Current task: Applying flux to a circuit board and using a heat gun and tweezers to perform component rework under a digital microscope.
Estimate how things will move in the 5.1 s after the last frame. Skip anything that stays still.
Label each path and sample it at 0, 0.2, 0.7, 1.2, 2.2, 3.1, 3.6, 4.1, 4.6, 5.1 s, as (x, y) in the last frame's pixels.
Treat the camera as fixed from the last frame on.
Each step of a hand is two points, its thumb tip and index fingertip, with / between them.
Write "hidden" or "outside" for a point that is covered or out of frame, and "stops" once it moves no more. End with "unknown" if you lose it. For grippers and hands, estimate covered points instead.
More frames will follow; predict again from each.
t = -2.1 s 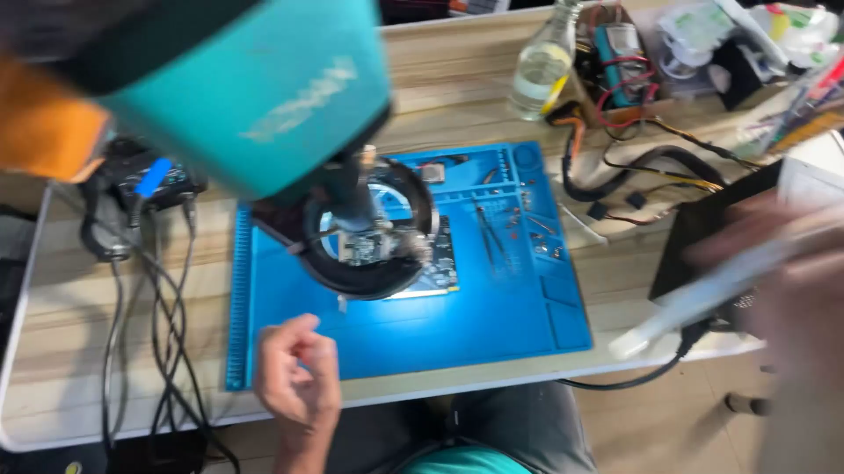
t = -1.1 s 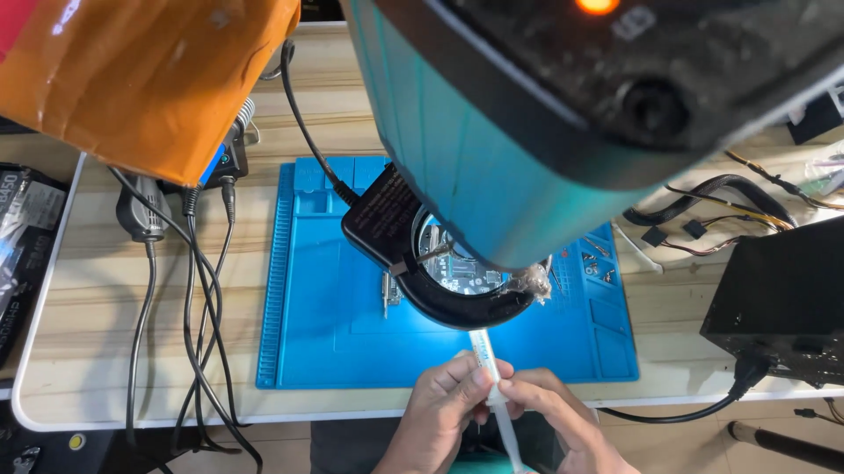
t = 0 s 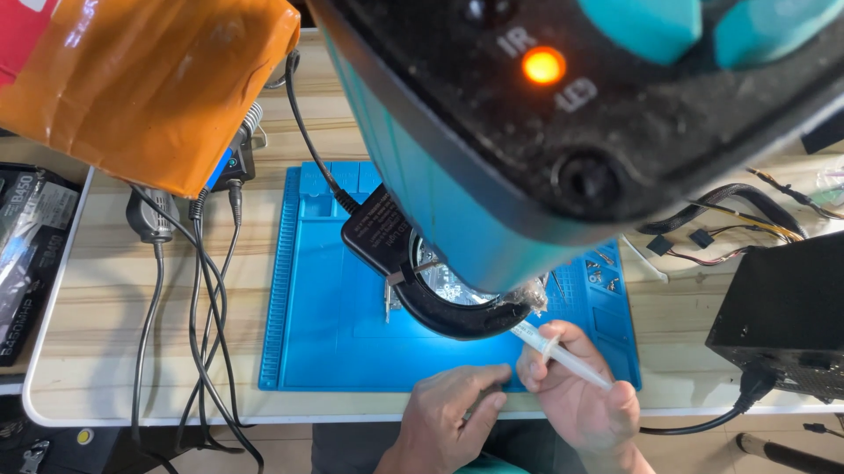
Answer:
white plastic flux syringe: (545, 346) (526, 355) (517, 355) (512, 352) stops
left hand: (501, 394)/(511, 374) (506, 403)/(493, 347) (511, 401)/(494, 338) (511, 399)/(490, 342) stops
right hand: (624, 383)/(542, 337) (593, 404)/(522, 343) (572, 406)/(510, 346) (563, 405)/(505, 344) (553, 405)/(501, 345) (555, 411)/(499, 347) stops

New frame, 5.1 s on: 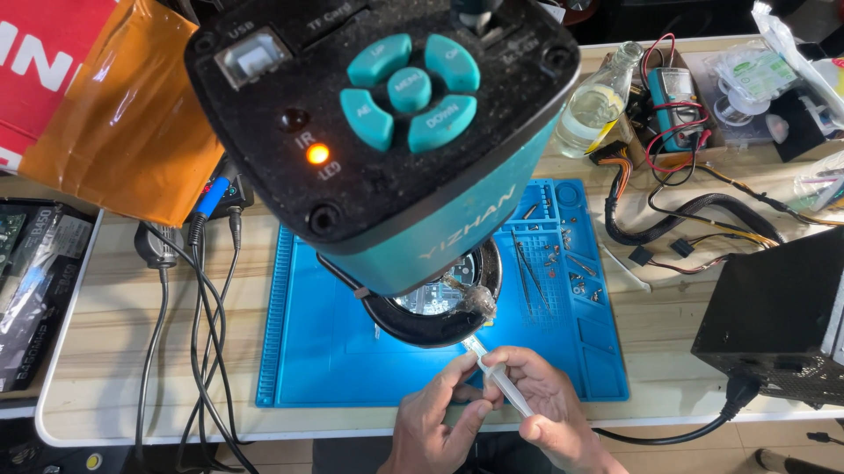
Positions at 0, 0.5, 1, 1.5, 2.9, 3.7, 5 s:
white plastic flux syringe: (489, 365) (488, 364) (487, 367) (490, 370) (585, 231) (598, 230) (598, 230)
black tweezers: (529, 278) (529, 278) (529, 278) (529, 278) (529, 278) (524, 268) (543, 260)
left hand: (485, 403)/(470, 355) (485, 402)/(469, 354) (485, 404)/(472, 358) (485, 405)/(472, 357) (358, 364)/(364, 355) (368, 367)/(373, 358) (357, 329)/(360, 319)
right hand: (529, 421)/(484, 362) (526, 418)/(482, 362) (527, 422)/(482, 365) (525, 430)/(485, 367) (585, 248)/(592, 226) (516, 282)/(538, 268) (522, 264)/(525, 253)

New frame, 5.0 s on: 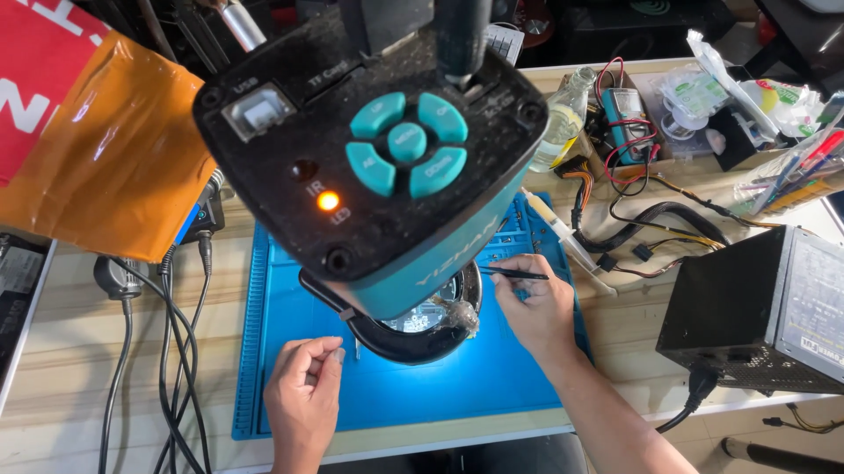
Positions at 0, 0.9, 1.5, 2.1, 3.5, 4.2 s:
black tweezers: (517, 274) (521, 284) (494, 337) (488, 341) (492, 335) (437, 455)
left hand: (337, 352)/(340, 341) (341, 354)/(344, 345) (342, 354)/(344, 345) (339, 359)/(342, 349) (398, 387)/(402, 369) (418, 422)/(432, 397)
right hand: (498, 277)/(499, 267) (502, 282)/(499, 274) (476, 337)/(476, 331) (469, 343)/(469, 337) (467, 334)/(466, 324) outside/(445, 467)

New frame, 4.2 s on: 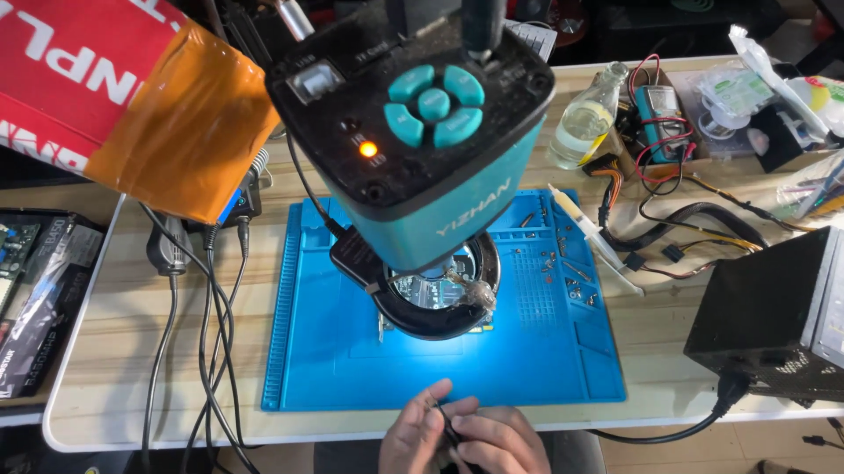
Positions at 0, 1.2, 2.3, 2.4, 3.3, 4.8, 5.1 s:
black tweezers: (451, 433) (440, 413) (485, 426) (462, 422) (455, 423) (512, 296) (520, 284)
left hand: (434, 408)/(449, 387) (457, 399)/(460, 393) (487, 443)/(489, 429) (476, 430)/(466, 417) (456, 405)/(474, 390) (341, 316)/(356, 314) (352, 318)/(362, 316)
right hand: (453, 461)/(459, 448) (526, 344)/(511, 384) (552, 351)/(550, 372) (533, 361)/(518, 377) (523, 396)/(499, 389) (491, 304)/(489, 295) (485, 299)/(476, 296)

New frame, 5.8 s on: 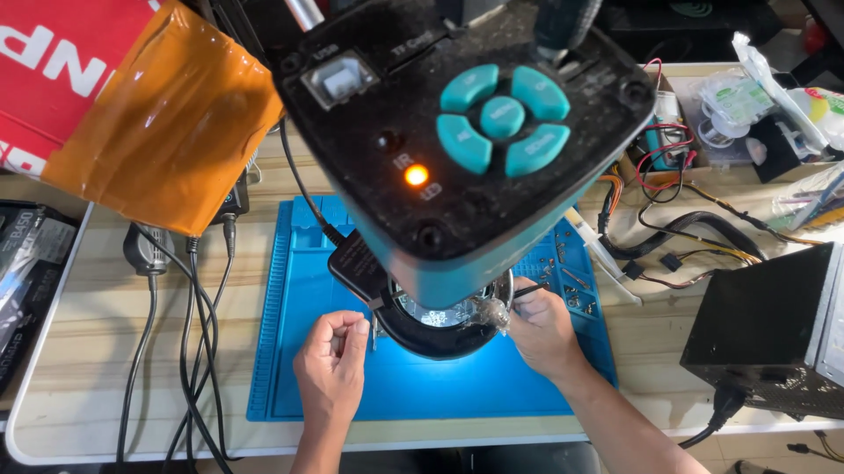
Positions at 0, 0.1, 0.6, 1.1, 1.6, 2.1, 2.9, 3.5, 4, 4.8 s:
right hand: (485, 305)/(480, 303) (484, 305)/(478, 298) (486, 303)/(475, 305) (482, 303)/(476, 310) (479, 304)/(478, 316) (475, 308)/(473, 319) (480, 305)/(472, 311) (480, 305)/(477, 317) (482, 305)/(484, 321) (484, 302)/(490, 323)

